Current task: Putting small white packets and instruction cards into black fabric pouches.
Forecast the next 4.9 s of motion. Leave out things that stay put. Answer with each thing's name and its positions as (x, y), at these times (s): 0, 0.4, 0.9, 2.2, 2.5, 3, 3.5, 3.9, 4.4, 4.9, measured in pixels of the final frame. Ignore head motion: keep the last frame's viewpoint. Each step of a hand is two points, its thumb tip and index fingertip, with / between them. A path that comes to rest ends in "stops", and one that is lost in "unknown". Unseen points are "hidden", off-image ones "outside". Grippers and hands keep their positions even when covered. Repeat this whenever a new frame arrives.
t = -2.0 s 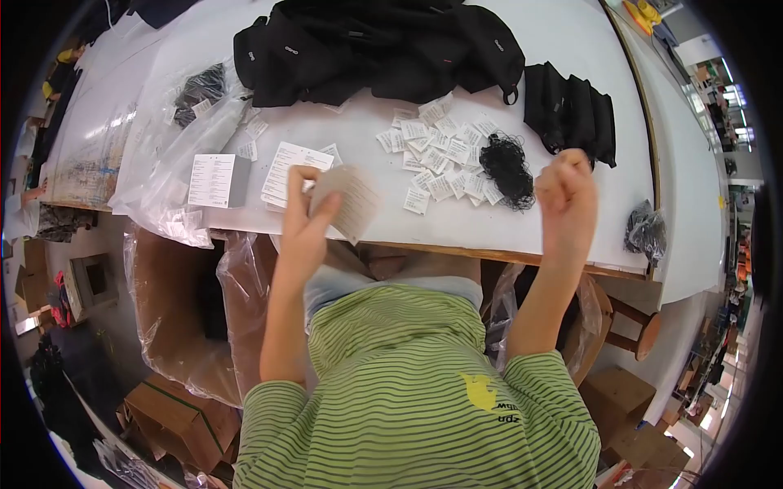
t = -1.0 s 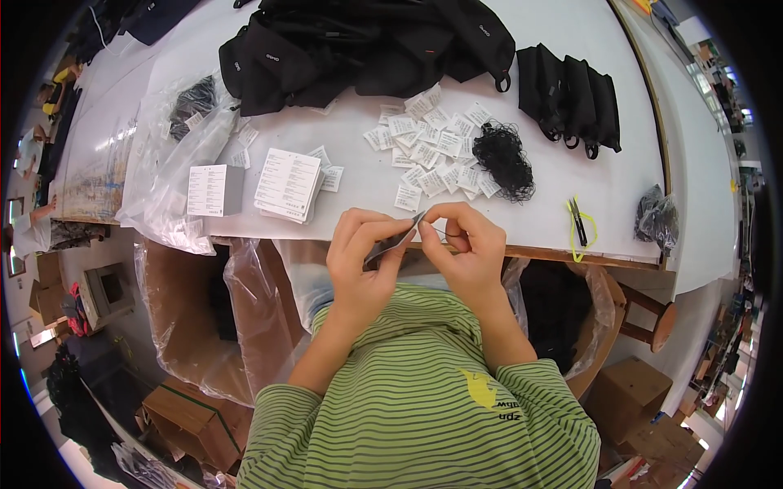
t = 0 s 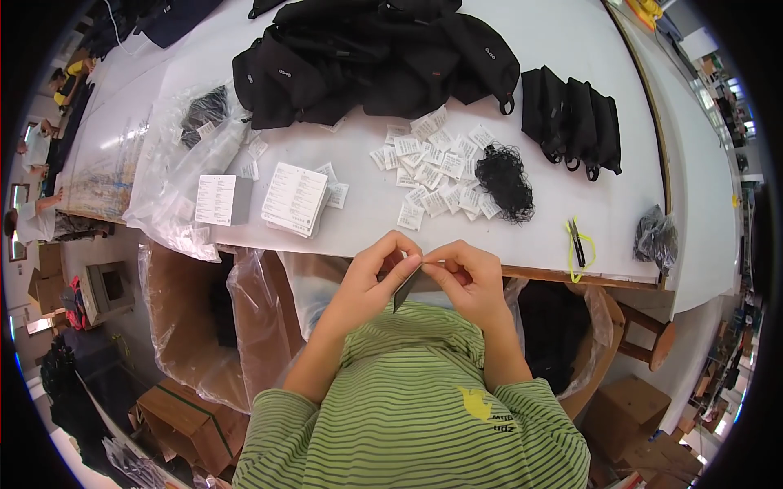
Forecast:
white instruction card with dark hang tag: (405, 287) (438, 237) (464, 253) (433, 268) (434, 258) (411, 271) (432, 264) (434, 266) (433, 277) (438, 285)
black fabric zip pouch: (406, 84) (406, 84) (409, 81) (433, 183) (427, 183) (427, 183) (427, 183) (427, 183) (427, 183) (434, 187)
thin black tag string: (423, 260) (451, 239) (478, 240) (442, 249) (424, 247) (416, 243) (425, 243) (426, 244) (424, 255) hidden
left hand: (416, 258)/(413, 260) (442, 176)/(431, 169) (439, 103)/(430, 101) (423, 246)/(421, 243) (421, 252)/(420, 246) (409, 248)/(407, 242) (421, 249)/(416, 248) (421, 252)/(414, 250) (421, 265)/(413, 264) (450, 309)/(447, 302)
right hand: (425, 268)/(428, 257) (451, 246)/(451, 244) (477, 259)/(475, 256) (466, 253)/(471, 245) (450, 229)/(448, 219) (419, 247)/(424, 246) (433, 242)/(435, 242) (434, 243)/(436, 244) (431, 259)/(436, 255) (418, 219)/(439, 182)

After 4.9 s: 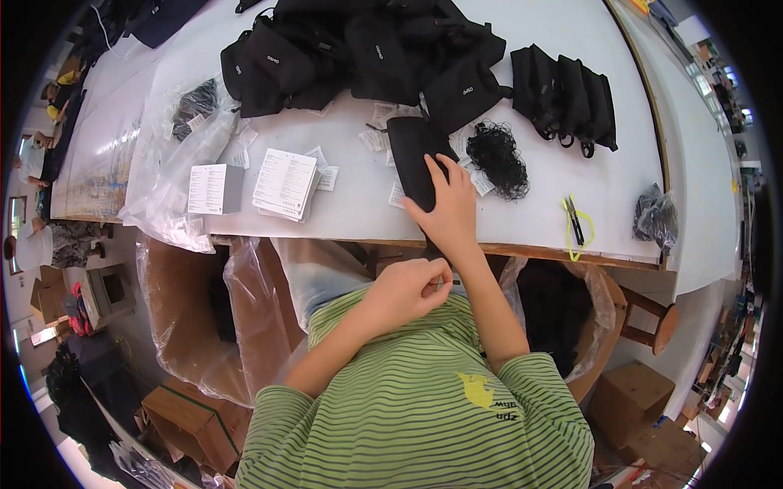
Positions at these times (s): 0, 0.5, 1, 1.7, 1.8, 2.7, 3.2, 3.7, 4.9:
white instruction card with dark hang tag: (430, 263) (436, 271) (444, 289) (448, 272) (446, 271) (454, 271) (446, 263) (462, 258) (555, 191)
black fabric zip pouch: (422, 165) (430, 193) (415, 233) (416, 226) (416, 225) (421, 229) (411, 219) (417, 209) (422, 208)
thin black tag string: hidden hidden hidden hidden hidden hidden hidden (465, 235) (508, 220)
left hand: (445, 289)/(441, 282) (410, 219)/(424, 195) (396, 250)/(414, 231) (394, 242)/(410, 221) (395, 241)/(411, 219) (395, 244)/(411, 230) (407, 251)/(421, 231) (421, 231)/(417, 223) (426, 234)/(439, 221)
right hand: (408, 199)/(428, 161) (459, 207)/(454, 188) (449, 236)/(442, 219) (440, 219)/(433, 208) (441, 216)/(434, 206) (440, 220)/(432, 210) (442, 199)/(431, 191) (461, 262)/(475, 248) (561, 186)/(543, 199)

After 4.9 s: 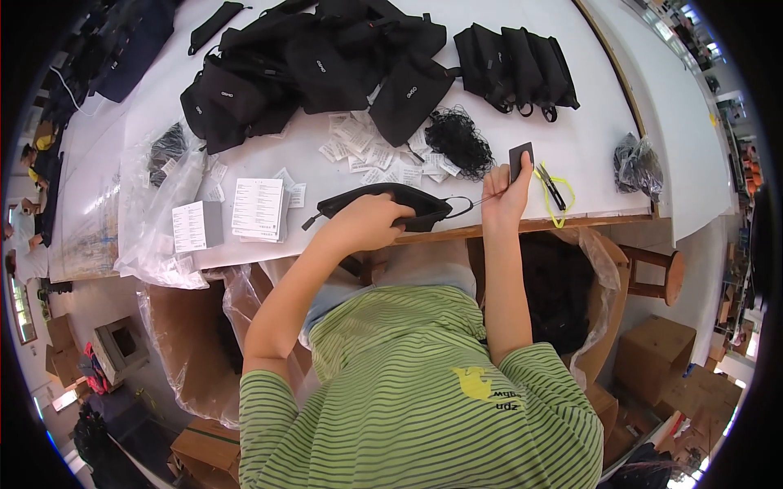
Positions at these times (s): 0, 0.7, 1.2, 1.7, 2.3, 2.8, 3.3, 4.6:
black fabric zip pouch: (389, 205) (379, 212) (383, 213) (380, 215) (377, 213) (387, 211) (349, 206) (329, 221)
small white packet: hidden hidden hidden (354, 131) (336, 131) hidden hidden hidden
left hand: (400, 230)/(412, 216) (369, 226)/(360, 203) (374, 228)/(380, 216) (359, 134)/(354, 122) (348, 138)/(346, 128) (373, 217)/(370, 194) (334, 206)/(340, 190) (315, 205)/(336, 207)
right hand: (527, 155)/(511, 172) (385, 217)/(398, 204) (411, 233)/(414, 212) (410, 235)/(417, 220) (412, 229)/(417, 217) (412, 222)/(410, 204) (392, 229)/(397, 217) (369, 269)/(371, 259)

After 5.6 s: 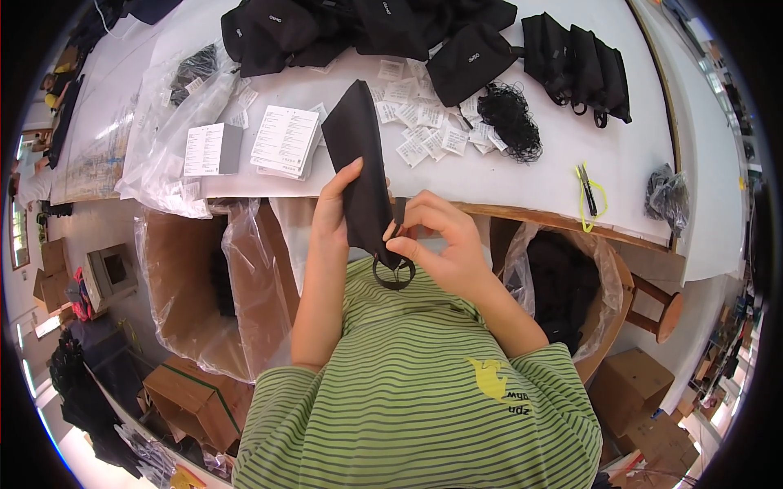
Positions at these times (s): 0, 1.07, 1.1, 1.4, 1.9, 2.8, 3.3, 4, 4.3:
black fabric zip pouch: (365, 174) (391, 167) (393, 167) (404, 178) (396, 183) (404, 177) (395, 167) (430, 155) (597, 109)
left hand: (359, 162)/(370, 160) (363, 167)/(377, 154) (360, 169)/(371, 155) (411, 183)/(370, 137) (397, 178)/(357, 129) (313, 164)/(284, 140) (405, 190)/(358, 134) (301, 164)/(271, 137) (371, 179)/(356, 147)
right hand: (391, 247)/(395, 236) (418, 208)/(422, 183) (422, 206)/(425, 183) (433, 200)/(436, 183) (432, 200)/(433, 184) (448, 196)/(448, 180) (452, 184)/(451, 172) (488, 178)/(487, 167) (628, 166)/(622, 158)

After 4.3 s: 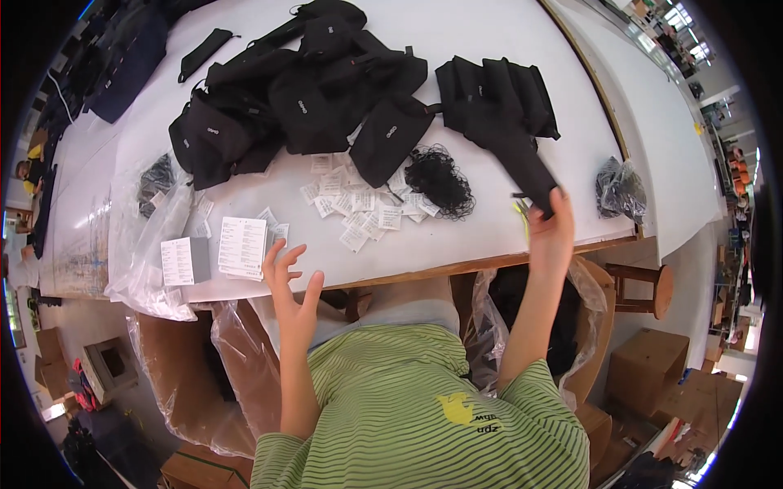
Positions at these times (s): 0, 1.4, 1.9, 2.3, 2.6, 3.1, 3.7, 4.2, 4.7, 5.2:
black fabric zip pouch: (511, 149) (469, 100) stops
white instruction card with dark hang tag: hidden (243, 243) (243, 243) (244, 244) (221, 255) (272, 285) (301, 285) (322, 287) (346, 281) (340, 287)
thin black tag string: hidden hidden hidden (461, 175) (460, 167) (453, 142) (403, 245) (412, 262) (389, 253) (375, 276)
left hand: (319, 275)/(301, 249) (256, 260)/(227, 242) (245, 257)/(216, 237) (233, 252)/(219, 250) (209, 268)/(204, 264) (252, 277)/(253, 266) (319, 297)/(289, 265) (345, 303)/(309, 266) (369, 289)/(331, 252) (348, 282)/(342, 271)
right hand: (559, 189)/(553, 182) (500, 150)/(501, 145) (469, 173)/(474, 172) (464, 175)/(470, 173) (465, 163)/(470, 164) (462, 131)/(470, 130) (413, 233)/(417, 228) (419, 234)/(419, 223) (388, 249)/(393, 246) (362, 278)/(368, 271)

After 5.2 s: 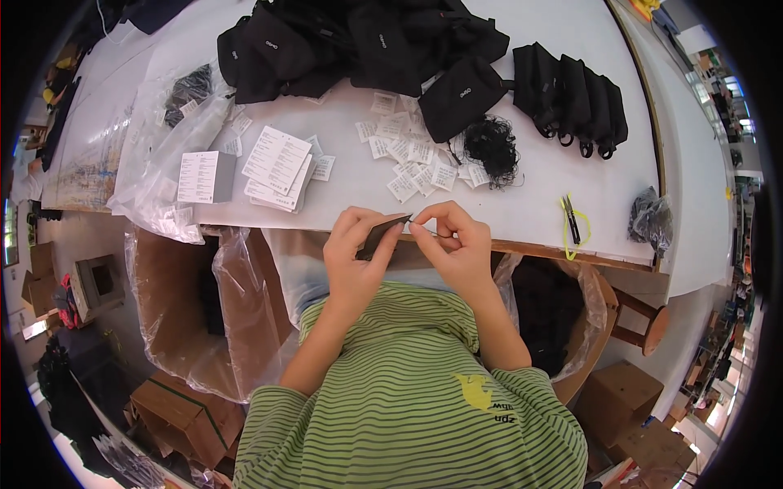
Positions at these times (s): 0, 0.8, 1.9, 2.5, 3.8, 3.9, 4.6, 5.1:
black fabric zip pouch: (384, 53) (384, 53) (380, 48) (371, 151) (350, 176) stops
white instruction card with dark hang tag: (383, 235) (395, 264) (426, 229) (449, 229) (387, 251) (383, 252) (396, 228) (397, 230)
thin black tag string: (428, 231) (409, 239) (436, 208) (465, 218) (363, 238) (372, 236) (394, 256) (394, 257)
left hand: (396, 231)/(394, 217) (402, 235)/(402, 238) (382, 56)/(353, 54) (332, 159)/(366, 130) (345, 242)/(338, 239) (343, 244)/(337, 241) (390, 261)/(387, 256) (391, 265)/(386, 262)
right hand: (413, 229)/(422, 224) (411, 246)/(417, 237) (432, 224)/(433, 226) (458, 230)/(461, 232) (395, 250)/(397, 243) (414, 243)/(413, 235) (408, 247)/(408, 250) (403, 251)/(404, 254)

